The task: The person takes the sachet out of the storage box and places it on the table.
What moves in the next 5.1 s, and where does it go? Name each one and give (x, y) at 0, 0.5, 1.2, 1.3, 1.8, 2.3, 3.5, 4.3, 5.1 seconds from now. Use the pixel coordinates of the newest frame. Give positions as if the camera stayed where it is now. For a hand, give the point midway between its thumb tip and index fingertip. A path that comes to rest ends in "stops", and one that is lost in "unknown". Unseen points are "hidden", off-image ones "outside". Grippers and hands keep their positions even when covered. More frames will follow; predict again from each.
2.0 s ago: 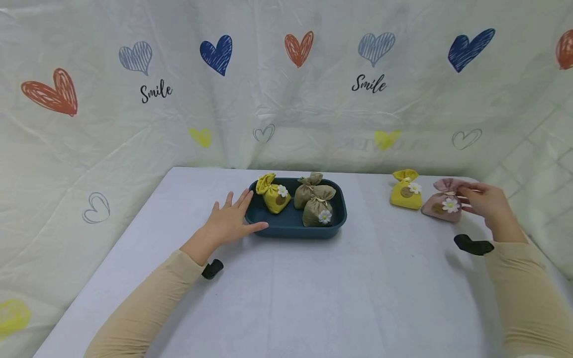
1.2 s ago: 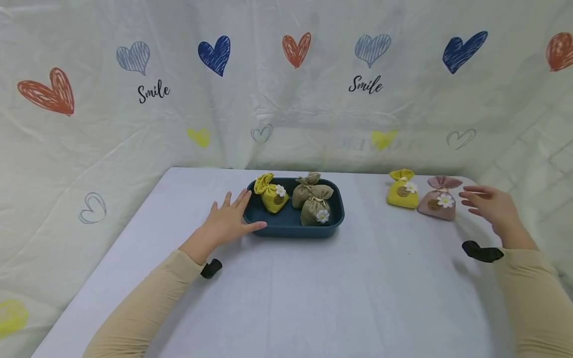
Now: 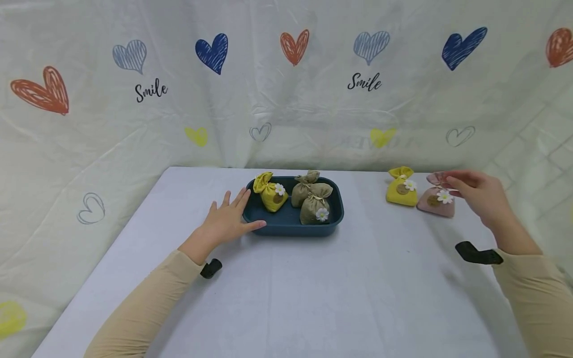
right hand: (451, 179) (427, 173) (389, 181) (384, 182) (365, 185) (350, 187) (334, 192) (332, 189) (335, 186)

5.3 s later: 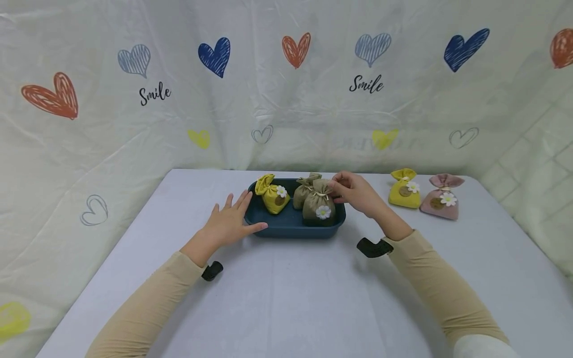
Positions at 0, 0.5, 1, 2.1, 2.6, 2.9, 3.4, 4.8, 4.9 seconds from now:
khaki cloth sachet with white flower: (318, 205) (320, 203) (326, 201) (363, 198) (380, 198) (390, 196) (406, 194) (443, 193) (447, 193)
right hand: (336, 186) (339, 183) (349, 180) (392, 179) (409, 178) (420, 176) (439, 175) (482, 172) (484, 172)

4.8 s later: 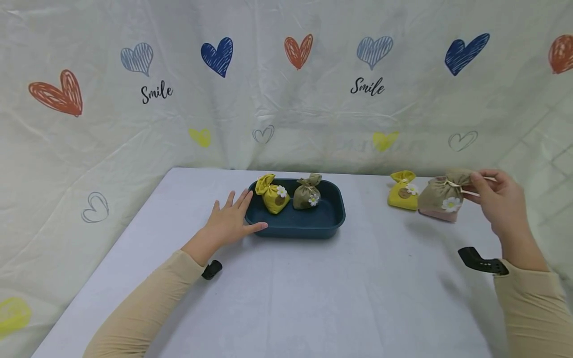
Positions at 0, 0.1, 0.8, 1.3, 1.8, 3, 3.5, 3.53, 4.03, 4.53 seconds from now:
khaki cloth sachet with white flower: (442, 195) (446, 196) (465, 203) (482, 206) (489, 211) hidden hidden hidden (486, 214) (486, 214)
right hand: (481, 175) (483, 175) (503, 183) (518, 185) (526, 192) unknown

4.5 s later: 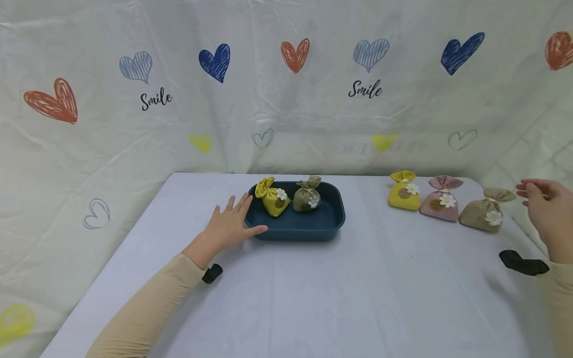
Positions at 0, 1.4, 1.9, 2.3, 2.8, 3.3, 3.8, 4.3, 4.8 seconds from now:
right hand: (539, 180) (469, 162) (438, 165) (413, 173) (383, 180) (352, 190) (335, 188) (329, 188) (326, 185)

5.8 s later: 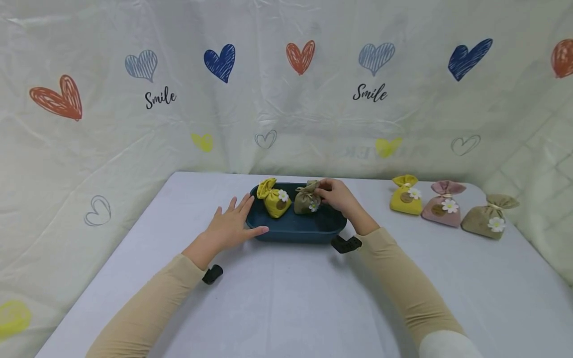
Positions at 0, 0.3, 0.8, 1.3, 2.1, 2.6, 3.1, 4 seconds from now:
khaki cloth sachet with flower and brown patch: (307, 200) (307, 200) (307, 201) (310, 201) (315, 204) (318, 201) (322, 203) (357, 200)
right hand: (323, 189) (323, 189) (323, 187) (327, 186) (328, 187) (334, 184) (338, 184) (377, 181)

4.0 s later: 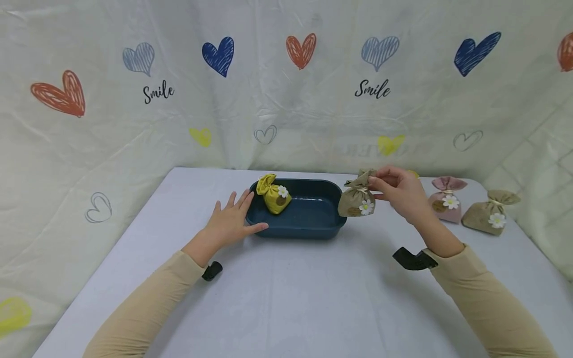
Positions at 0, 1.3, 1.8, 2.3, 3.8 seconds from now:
khaki cloth sachet with flower and brown patch: (356, 199) (392, 210) (404, 213) (415, 218) (438, 230)
right hand: (377, 180) (417, 191) (429, 195) (441, 201) (466, 216)

